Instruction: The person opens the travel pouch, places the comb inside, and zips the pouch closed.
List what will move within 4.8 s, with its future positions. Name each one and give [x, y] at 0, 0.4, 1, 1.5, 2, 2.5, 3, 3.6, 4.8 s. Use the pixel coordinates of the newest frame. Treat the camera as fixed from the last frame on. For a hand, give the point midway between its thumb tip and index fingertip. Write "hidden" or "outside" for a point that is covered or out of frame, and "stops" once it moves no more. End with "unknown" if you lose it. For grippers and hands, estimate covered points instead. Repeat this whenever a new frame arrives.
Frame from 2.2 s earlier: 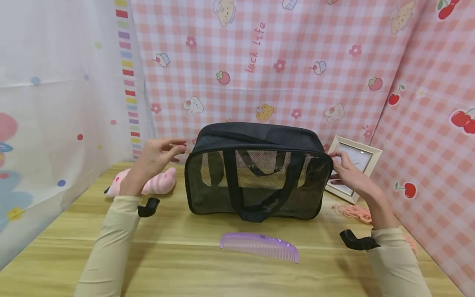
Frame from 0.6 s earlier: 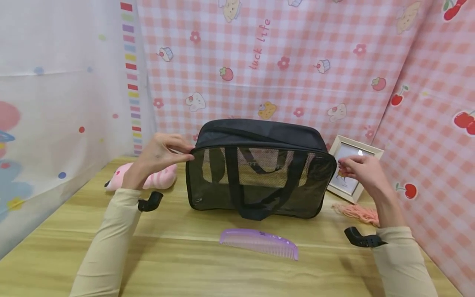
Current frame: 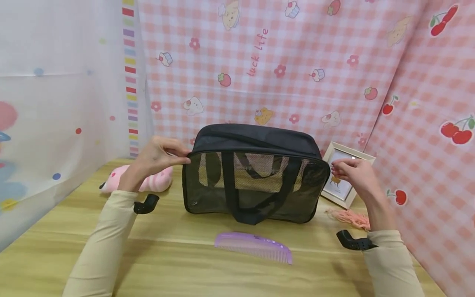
right hand: [328, 163] [327, 160] [327, 158] [327, 156] [326, 153] [324, 151] [324, 149] [321, 146] [315, 140]

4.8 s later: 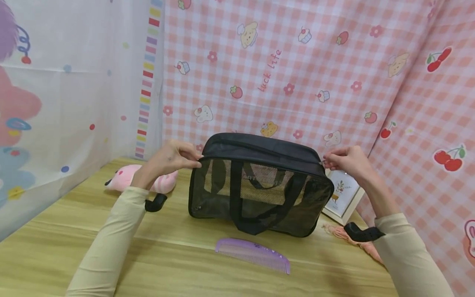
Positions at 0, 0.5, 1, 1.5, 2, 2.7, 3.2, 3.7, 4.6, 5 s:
right hand: [320, 155] [317, 152] [315, 151] [310, 149] [307, 147] [305, 146] [298, 144] [294, 143] [286, 139] [280, 137]

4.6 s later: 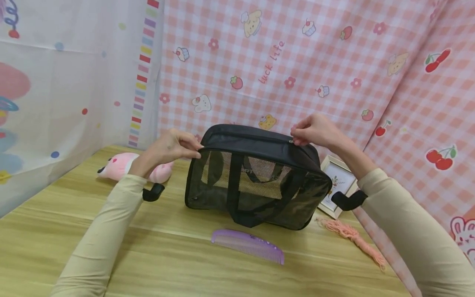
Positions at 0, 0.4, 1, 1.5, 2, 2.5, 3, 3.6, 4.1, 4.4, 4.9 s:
right hand: [288, 134] [282, 132] [275, 131] [270, 129] [263, 126] [257, 127] [252, 126] [241, 125] [236, 126] [235, 125] [229, 123]

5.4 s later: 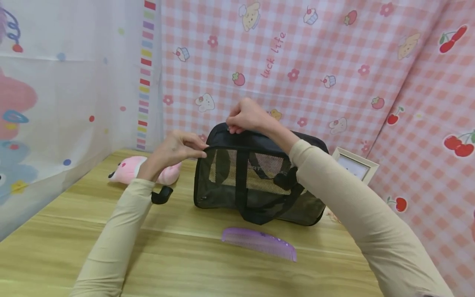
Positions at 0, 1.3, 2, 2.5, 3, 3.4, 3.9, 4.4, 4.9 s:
purple plastic comb: [260, 242] [260, 242] [261, 240] [269, 232] [271, 230] [275, 227] [295, 185] [305, 163] [317, 147]
right hand: [227, 125] [282, 232] [278, 244] [287, 232] [285, 223] [291, 219] [316, 190] [327, 170] [333, 152]

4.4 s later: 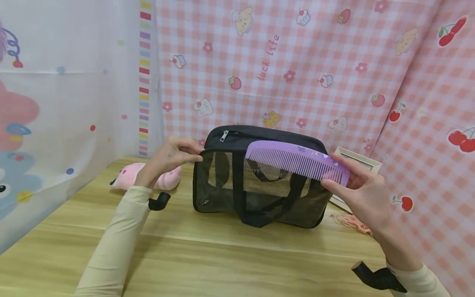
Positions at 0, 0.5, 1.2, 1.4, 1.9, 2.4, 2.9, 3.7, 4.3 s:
purple plastic comb: [298, 160] [311, 145] [315, 147] [314, 148] [307, 149] [298, 154] [294, 155] [289, 165] [289, 168]
right hand: [323, 167] [329, 150] [331, 150] [329, 149] [321, 148] [312, 148] [309, 147] [303, 151] [303, 152]

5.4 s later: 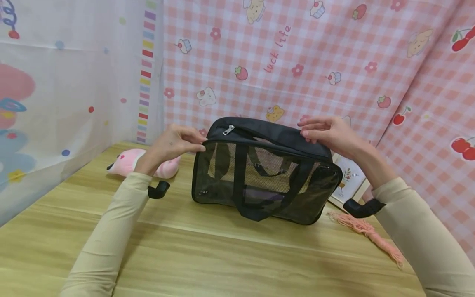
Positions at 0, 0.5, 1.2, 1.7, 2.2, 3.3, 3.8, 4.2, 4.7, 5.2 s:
right hand: [297, 130] [278, 106] [233, 111] [222, 131] [224, 133] [228, 131] [233, 123] [235, 120] [242, 120] [247, 120]

